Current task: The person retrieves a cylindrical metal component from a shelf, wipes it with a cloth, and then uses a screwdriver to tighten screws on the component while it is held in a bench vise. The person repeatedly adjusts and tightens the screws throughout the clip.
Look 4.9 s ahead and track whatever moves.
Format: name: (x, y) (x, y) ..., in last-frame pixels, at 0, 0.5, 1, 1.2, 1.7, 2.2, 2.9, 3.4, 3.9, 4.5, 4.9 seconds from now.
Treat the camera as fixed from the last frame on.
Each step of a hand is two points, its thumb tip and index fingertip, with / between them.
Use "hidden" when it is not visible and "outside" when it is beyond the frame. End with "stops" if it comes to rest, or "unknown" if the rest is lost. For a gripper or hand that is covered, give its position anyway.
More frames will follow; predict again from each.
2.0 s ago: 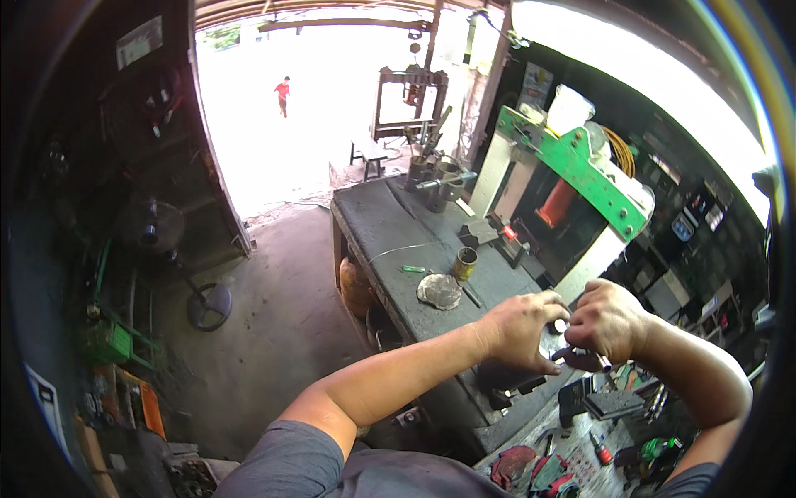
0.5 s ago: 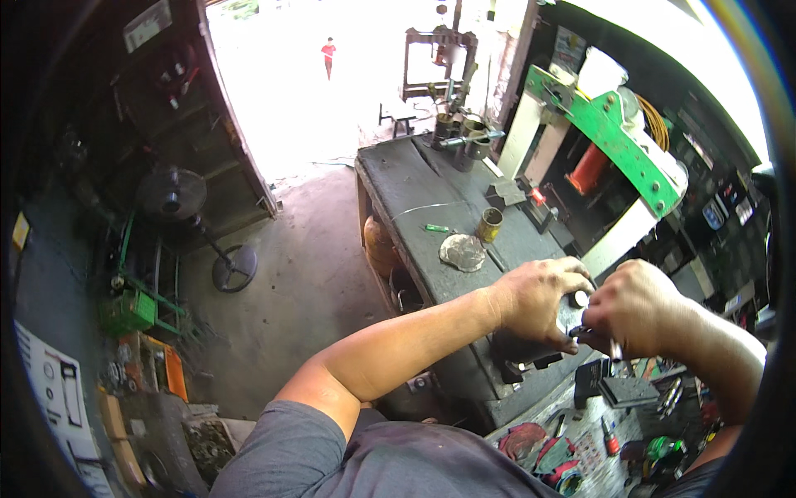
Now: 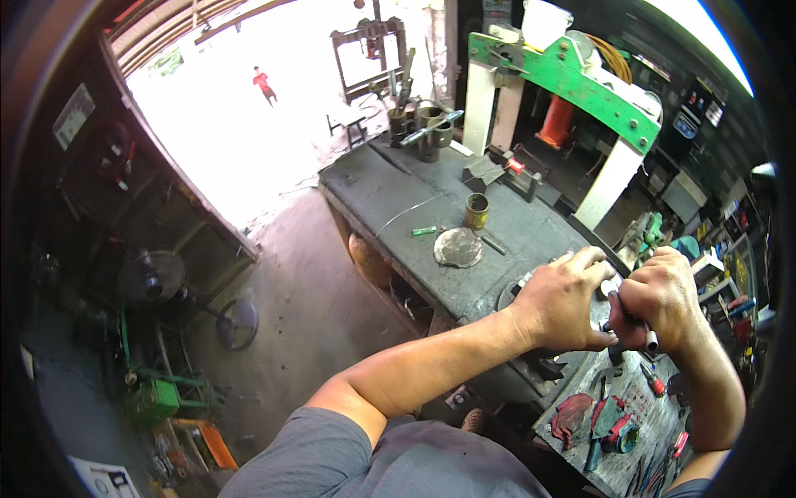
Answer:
metal T-handle socket wrench: (637, 329) (625, 253) (601, 236) (590, 219) (607, 222) (608, 211) (598, 219) (584, 227) (592, 225) (571, 225) (585, 235)
left hand: (601, 332)/(606, 268) (594, 332)/(580, 232) (595, 328)/(580, 243) (598, 325)/(578, 239) (607, 260)/(594, 248) (599, 255)/(595, 242) (594, 256)/(591, 245) (578, 253)/(575, 245) (590, 255)/(584, 248) (580, 259)/(573, 252) (599, 255)/(588, 255)
right hand: (626, 309)/(642, 313) (625, 262)/(615, 254) (611, 247)/(609, 236) (590, 215)/(604, 215) (602, 227)/(619, 233) (621, 225)/(606, 204) (620, 229)/(597, 220) (594, 226)/(604, 230) (599, 237)/(589, 231) (579, 223)/(588, 224) (604, 253)/(599, 242)

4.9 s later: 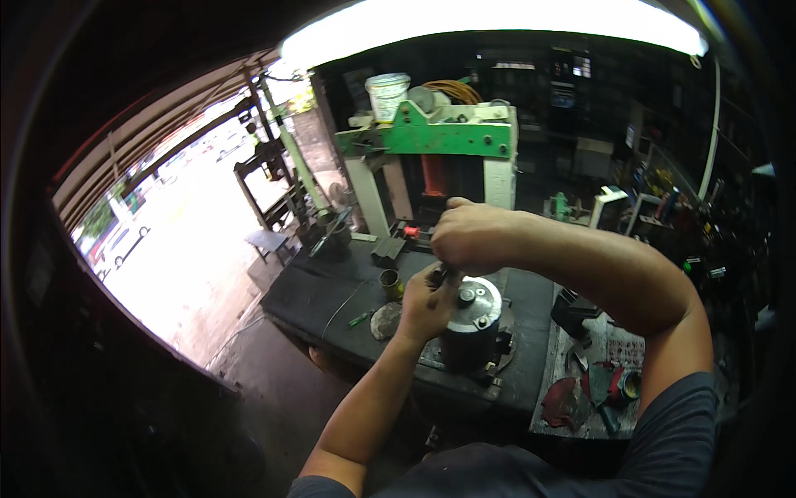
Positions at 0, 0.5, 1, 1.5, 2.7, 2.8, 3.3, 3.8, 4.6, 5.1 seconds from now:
metal T-handle socket wrench: (444, 264) (449, 262) (468, 261) (457, 264) (467, 260) (463, 257) (438, 268) (455, 263) (470, 259) (454, 266)
left hand: (463, 272)/(460, 276) (468, 276)/(468, 272) (455, 285)/(464, 278) (462, 280)/(468, 277) (473, 270)/(471, 271) (470, 268)/(465, 266) (451, 288)/(455, 280) (464, 269)/(462, 273) (470, 283)/(466, 269) (458, 270)/(466, 277)
right hand: (465, 268)/(459, 262) (462, 260)/(456, 260) (447, 273)/(456, 252) (450, 275)/(449, 260) (484, 254)/(471, 260) (471, 251)/(461, 255) (439, 273)/(442, 257) (474, 263)/(471, 257) (445, 266)/(459, 253) (455, 267)/(462, 257)

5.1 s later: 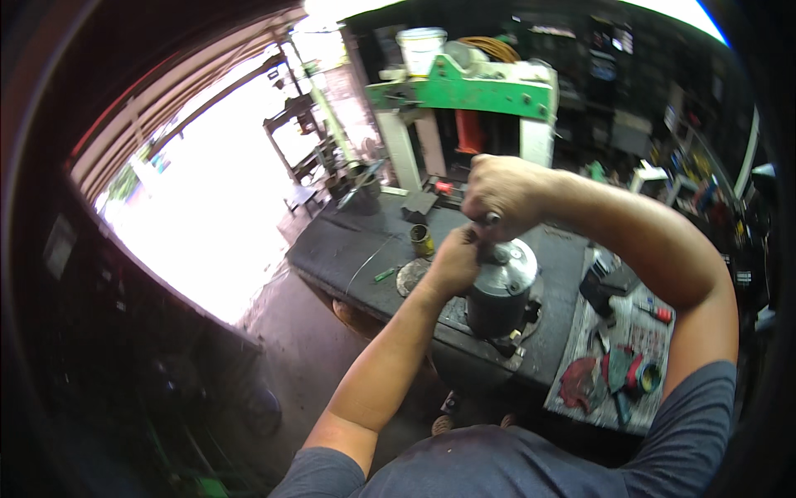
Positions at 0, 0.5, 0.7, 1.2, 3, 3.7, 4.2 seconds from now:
metal T-handle socket wrench: (488, 225) (466, 230) (459, 234) (455, 236) (487, 235) (465, 233) (482, 227)
left hand: (491, 230)/(499, 238) (484, 245)/(493, 243) (471, 244)/(483, 244) (500, 317)/(474, 239) (526, 306)/(488, 237) (523, 298)/(494, 237) (524, 299)/(484, 231)
right hand: (489, 226)/(497, 216) (473, 242)/(476, 225) (473, 237)/(460, 225) (468, 235)/(469, 223) (479, 245)/(483, 228) (455, 227)/(470, 224) (475, 235)/(479, 218)

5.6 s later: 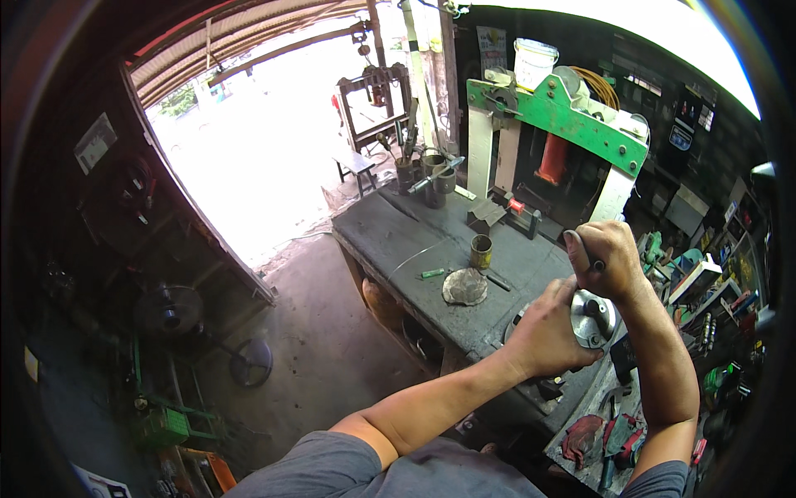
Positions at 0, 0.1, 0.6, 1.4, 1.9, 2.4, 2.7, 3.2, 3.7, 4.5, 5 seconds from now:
metal T-handle socket wrench: (593, 274) (593, 274) (588, 271) (557, 270) (569, 262) (578, 262) (577, 261) (589, 269) (601, 270) (591, 285) (642, 302)
left hand: (592, 348)/(581, 280) (593, 348)/(582, 278) (592, 352)/(576, 280) (571, 350)/(557, 280) (588, 348)/(575, 282) (591, 345)/(575, 285) (587, 349)/(569, 278) (593, 346)/(571, 269) (593, 346)/(574, 276) (586, 353)/(573, 286) (542, 371)/(504, 279)
right hand: (568, 239)/(583, 254) (569, 238)/(583, 253) (566, 240)/(582, 253) (558, 271)/(565, 262) (553, 240)/(570, 254) (561, 235)/(575, 249) (562, 240)/(573, 247) (606, 266)/(593, 272) (592, 274)/(599, 262) (580, 279)/(590, 276) (640, 304)/(639, 300)

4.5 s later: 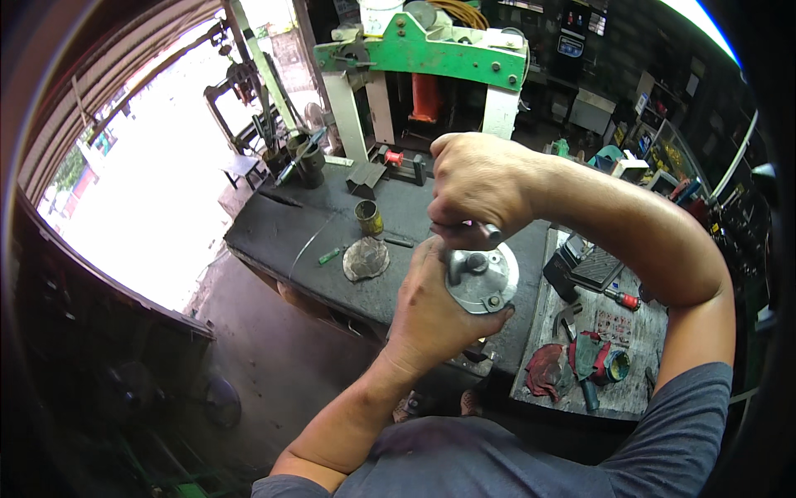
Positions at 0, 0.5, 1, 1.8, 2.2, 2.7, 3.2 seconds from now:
metal T-handle socket wrench: (475, 233) (549, 237) (498, 282) (525, 294) (514, 296) (523, 338) (546, 393)
left hand: (498, 308)/(456, 238) (448, 345)/(375, 254) (489, 327)/(467, 233) (503, 306)/(491, 235) (496, 305)/(486, 234) (477, 301)/(453, 226) (438, 295)/(391, 207)
right hand: (459, 230)/(471, 221) (547, 239)/(543, 237) (520, 286)/(513, 280) (516, 293)/(532, 286) (510, 307)/(518, 297) (522, 345)/(537, 328) (543, 393)/(546, 389)

